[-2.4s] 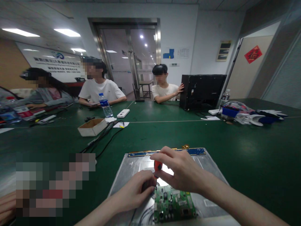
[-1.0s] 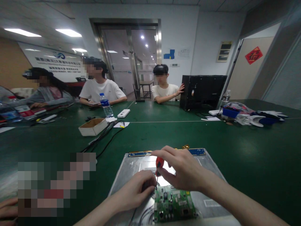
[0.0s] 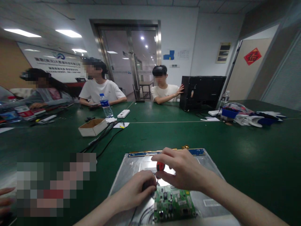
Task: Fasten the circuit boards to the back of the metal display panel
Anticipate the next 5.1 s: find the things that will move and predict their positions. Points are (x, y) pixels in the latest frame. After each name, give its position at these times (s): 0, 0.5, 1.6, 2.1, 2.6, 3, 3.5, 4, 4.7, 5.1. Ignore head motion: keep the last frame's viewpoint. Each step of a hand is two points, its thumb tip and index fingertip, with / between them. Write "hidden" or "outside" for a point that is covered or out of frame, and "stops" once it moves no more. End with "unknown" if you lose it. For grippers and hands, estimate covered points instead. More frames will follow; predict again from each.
right hand: (158, 171)/(152, 164) (162, 172)/(148, 156) (161, 173)/(149, 158) (156, 174)/(152, 163) (157, 174)/(156, 169) (157, 174)/(156, 169) (163, 176)/(150, 162) (158, 173)/(151, 161) (158, 172)/(151, 161) (163, 173)/(148, 155)

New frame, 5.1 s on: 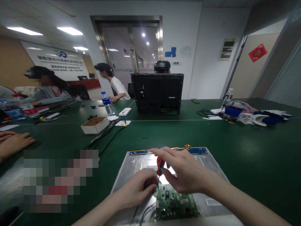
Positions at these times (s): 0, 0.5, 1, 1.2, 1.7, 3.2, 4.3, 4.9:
right hand: (165, 172)/(150, 154) (160, 171)/(154, 160) (162, 170)/(152, 158) (159, 170)/(154, 163) (164, 173)/(150, 156) (160, 171)/(155, 164) (159, 173)/(156, 165) (160, 173)/(154, 163)

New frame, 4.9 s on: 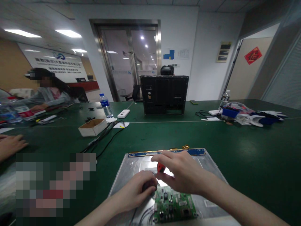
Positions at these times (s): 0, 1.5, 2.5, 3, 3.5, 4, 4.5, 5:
right hand: (159, 174)/(152, 165) (156, 174)/(154, 165) (164, 174)/(156, 164) (160, 174)/(157, 166) (160, 172)/(154, 162) (163, 174)/(152, 159) (159, 173)/(153, 161) (162, 174)/(151, 153)

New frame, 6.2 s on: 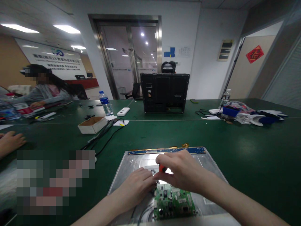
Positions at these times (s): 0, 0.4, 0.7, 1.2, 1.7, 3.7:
right hand: (155, 175)/(159, 170) (161, 171)/(156, 167) (158, 172)/(158, 168) (162, 173)/(156, 166) (156, 175)/(163, 171) (157, 165)/(156, 159)

